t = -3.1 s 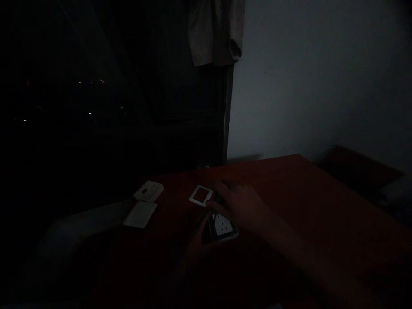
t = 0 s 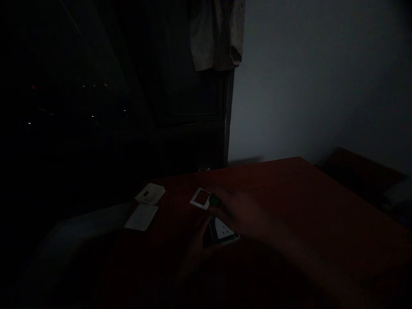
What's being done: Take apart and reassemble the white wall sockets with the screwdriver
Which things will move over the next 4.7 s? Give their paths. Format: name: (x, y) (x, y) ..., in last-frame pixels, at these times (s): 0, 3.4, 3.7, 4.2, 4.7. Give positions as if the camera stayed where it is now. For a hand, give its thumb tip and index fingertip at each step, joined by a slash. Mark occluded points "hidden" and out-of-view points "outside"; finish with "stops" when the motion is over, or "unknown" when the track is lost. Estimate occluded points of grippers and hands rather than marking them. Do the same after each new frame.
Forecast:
right hand: (215, 209)/(205, 190) (212, 205)/(204, 189) (209, 205)/(211, 194) (215, 207)/(203, 195) (206, 200)/(218, 196)

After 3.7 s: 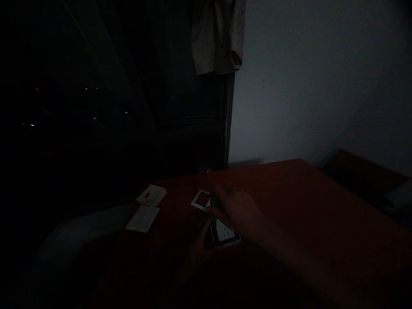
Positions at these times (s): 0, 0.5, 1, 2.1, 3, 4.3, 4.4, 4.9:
green-handled screwdriver: (214, 203) (217, 204) (218, 203) (240, 209) (246, 206) (244, 211) stops
white socket cover frame: (202, 201) (202, 201) (202, 201) (202, 201) (213, 200) (230, 226) (230, 226) (231, 229)
left hand: (223, 246)/(214, 216) (221, 246)/(213, 215) (222, 246)/(214, 215) (214, 238)/(211, 216) (211, 215)/(210, 214) (220, 246)/(223, 218) (220, 246)/(223, 218) (222, 249)/(222, 221)
right hand: (210, 207)/(212, 196) (216, 209)/(205, 197) (208, 201)/(219, 198) (248, 208)/(244, 209) (245, 212)/(243, 216) (238, 221)/(238, 229) stops

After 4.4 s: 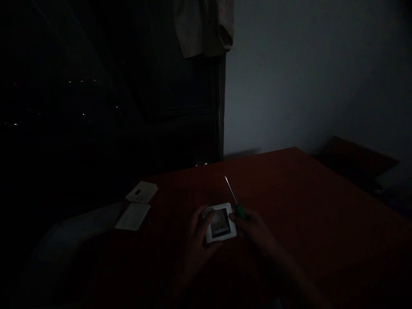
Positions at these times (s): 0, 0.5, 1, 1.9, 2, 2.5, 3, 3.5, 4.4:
green-handled screwdriver: (237, 204) (236, 207) (230, 209) (229, 209) (228, 210) (231, 212) (232, 211) (234, 217) (279, 182)
white five-hole wall socket: (220, 227) (220, 227) (219, 224) (219, 223) (219, 224) (218, 225) (218, 224) (216, 223) (261, 186)
white socket cover frame: (220, 222) (222, 225) (219, 225) (219, 224) (219, 224) (218, 225) (218, 224) (216, 223) (261, 185)
left hand: (213, 240)/(216, 212) (216, 243)/(215, 215) (217, 241)/(211, 212) (215, 238)/(208, 211) (215, 238)/(208, 211) (214, 237)/(207, 212) (215, 236)/(208, 210) (211, 236)/(203, 213) (263, 197)/(252, 178)
right hand: (230, 215)/(231, 222) (231, 217)/(230, 223) (227, 216)/(227, 212) (226, 214)/(223, 207) (226, 214)/(223, 207) (227, 217)/(224, 208) (226, 218)/(226, 214) (228, 222)/(229, 224) (270, 186)/(270, 189)

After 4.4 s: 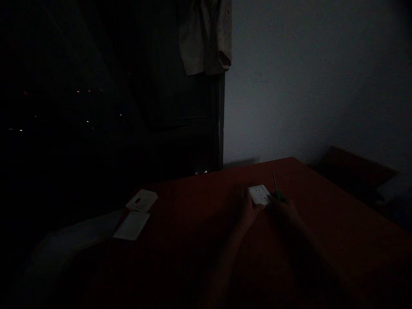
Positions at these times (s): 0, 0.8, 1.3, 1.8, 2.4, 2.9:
green-handled screwdriver: (277, 192) (221, 224) (228, 223) (228, 222) (236, 222) (232, 223)
white open mounting box: (142, 201) (142, 201) hidden hidden (217, 231) (217, 232)
left hand: (262, 207)/(251, 187) (214, 245)/(219, 240) unknown
right hand: (269, 196)/(270, 199) (221, 233)/(219, 229) (225, 229)/(225, 223) (226, 228)/(225, 222) (233, 228)/(231, 225) (234, 234)/(229, 226)

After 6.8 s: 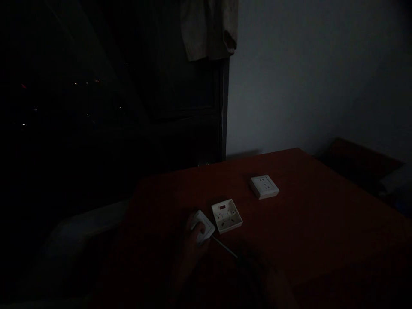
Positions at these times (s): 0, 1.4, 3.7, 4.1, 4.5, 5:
green-handled screwdriver: (239, 258) (236, 255) (247, 245) (239, 226) (240, 229) (245, 245)
wall switch panel: (202, 227) (208, 228) (204, 245) stops
white switch cover frame: (202, 227) (208, 228) (192, 200) stops
left hand: (204, 239)/(204, 235) (206, 240)/(205, 235) (209, 245)/(208, 235) stops
right hand: (245, 270)/(237, 250) (239, 263)/(232, 249) (263, 252)/(254, 249) (249, 240)/(243, 244) (245, 231)/(245, 232) (248, 248)/(231, 241)

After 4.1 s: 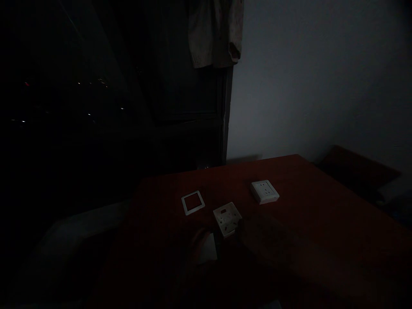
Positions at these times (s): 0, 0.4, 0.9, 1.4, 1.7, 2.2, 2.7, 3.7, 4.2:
green-handled screwdriver: (240, 230) (242, 233) (246, 249) (247, 260) (247, 260) (238, 254) (235, 259) (253, 233) (244, 215)
white switch rocker: (210, 246) (211, 246) (209, 244) (200, 197) stops
white switch rocker: hidden hidden hidden (199, 250) (199, 250) (199, 250) (199, 250) (190, 202) (189, 201)
left hand: (209, 248)/(209, 237) (209, 249)/(209, 237) (209, 248)/(208, 233) (205, 201)/(195, 192) (201, 209)/(198, 197) (200, 261)/(202, 235) (199, 262)/(202, 234) (193, 207)/(195, 193) (204, 267)/(204, 229)
right hand: (251, 244)/(245, 247) (246, 235)/(246, 236) (249, 252)/(232, 244) (249, 262)/(239, 246) (249, 262)/(236, 248) (247, 259)/(232, 257) (241, 268)/(228, 263) (255, 233)/(249, 231) (244, 218)/(241, 214)

